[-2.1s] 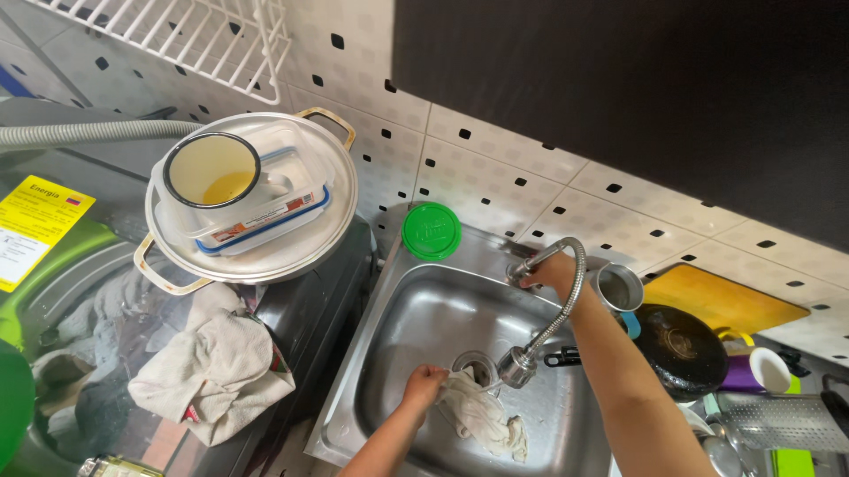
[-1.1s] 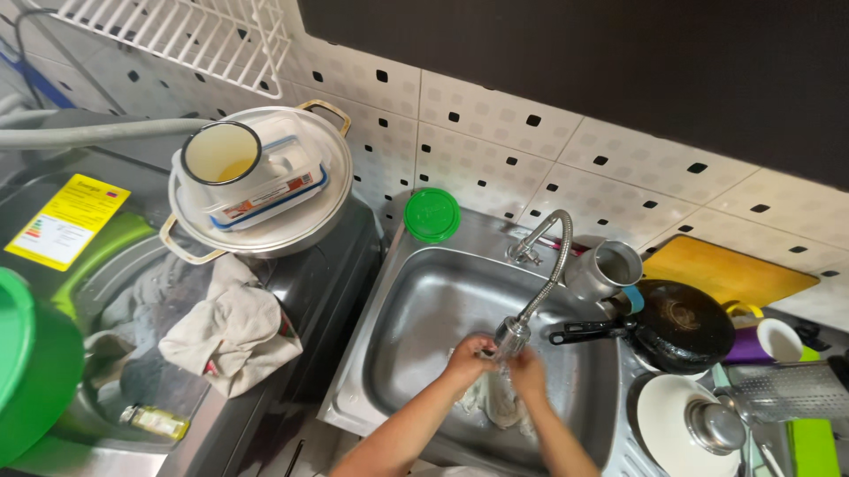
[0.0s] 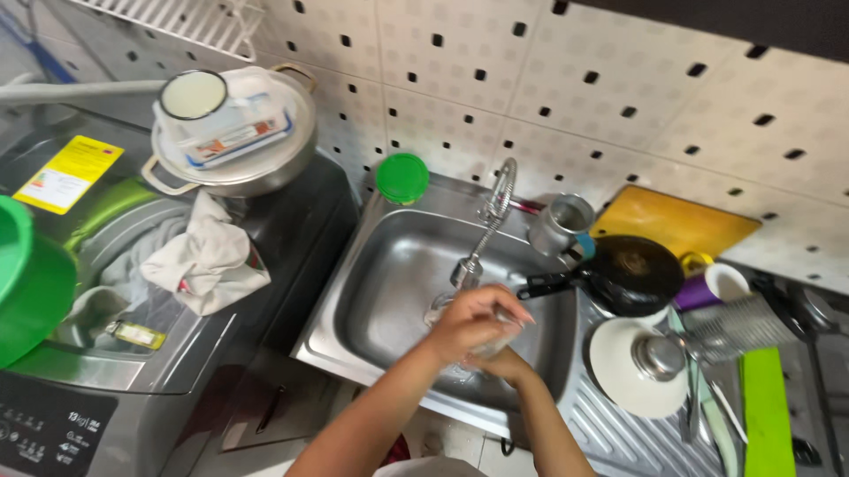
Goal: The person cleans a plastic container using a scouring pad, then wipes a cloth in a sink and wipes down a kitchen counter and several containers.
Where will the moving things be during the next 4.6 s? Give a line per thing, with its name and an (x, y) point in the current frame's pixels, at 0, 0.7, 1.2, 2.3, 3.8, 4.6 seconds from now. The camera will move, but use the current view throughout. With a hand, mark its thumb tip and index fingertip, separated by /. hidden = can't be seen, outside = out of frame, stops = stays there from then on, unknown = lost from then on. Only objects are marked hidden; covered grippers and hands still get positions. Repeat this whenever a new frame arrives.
small off-white dishcloth: (488, 339) (474, 345) (497, 352) (497, 345) (512, 322) (523, 314)
left hand: (512, 326)/(521, 311) (468, 359)/(464, 318) (487, 347)/(511, 323) (487, 354)/(494, 334) (509, 333)/(505, 321) (519, 326)/(513, 320)
right hand: (464, 356)/(470, 330) (505, 328)/(500, 325) (477, 378)/(496, 337) (513, 351)/(518, 334) (520, 317)/(524, 314) (529, 327)/(529, 315)

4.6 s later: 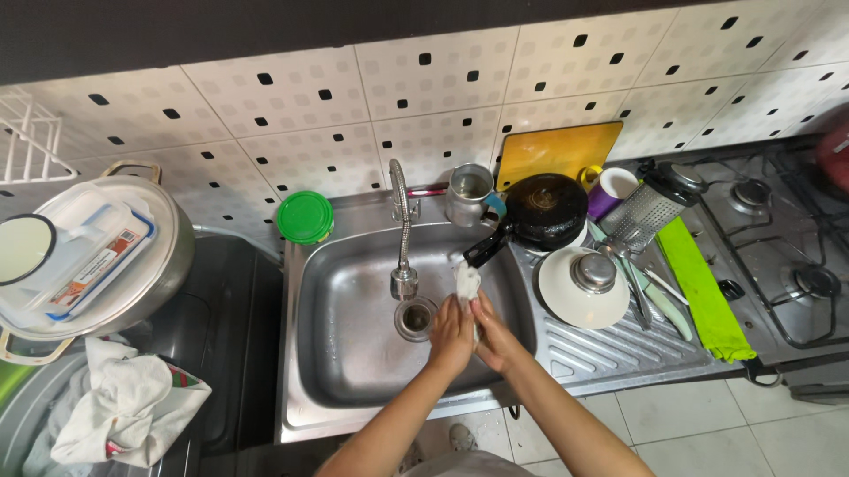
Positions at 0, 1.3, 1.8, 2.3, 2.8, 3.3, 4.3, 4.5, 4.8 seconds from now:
small off-white dishcloth: (467, 289) (461, 319) (500, 345) (464, 315) (459, 320) (484, 315) (598, 376) (591, 368) (603, 371)
left hand: (467, 302)/(462, 297) (466, 335)/(453, 313) (485, 338)/(515, 332) (461, 324)/(457, 310) (465, 332)/(452, 322) (504, 342)/(482, 326) (507, 383)/(512, 379) (487, 379)/(492, 367) (436, 385)/(441, 356)
right hand: (477, 298)/(473, 286) (472, 328)/(474, 316) (490, 369)/(485, 371) (463, 329)/(466, 308) (464, 326)/(462, 306) (483, 317)/(479, 302) (615, 386)/(620, 368) (603, 384)/(609, 364) (586, 378)/(583, 372)

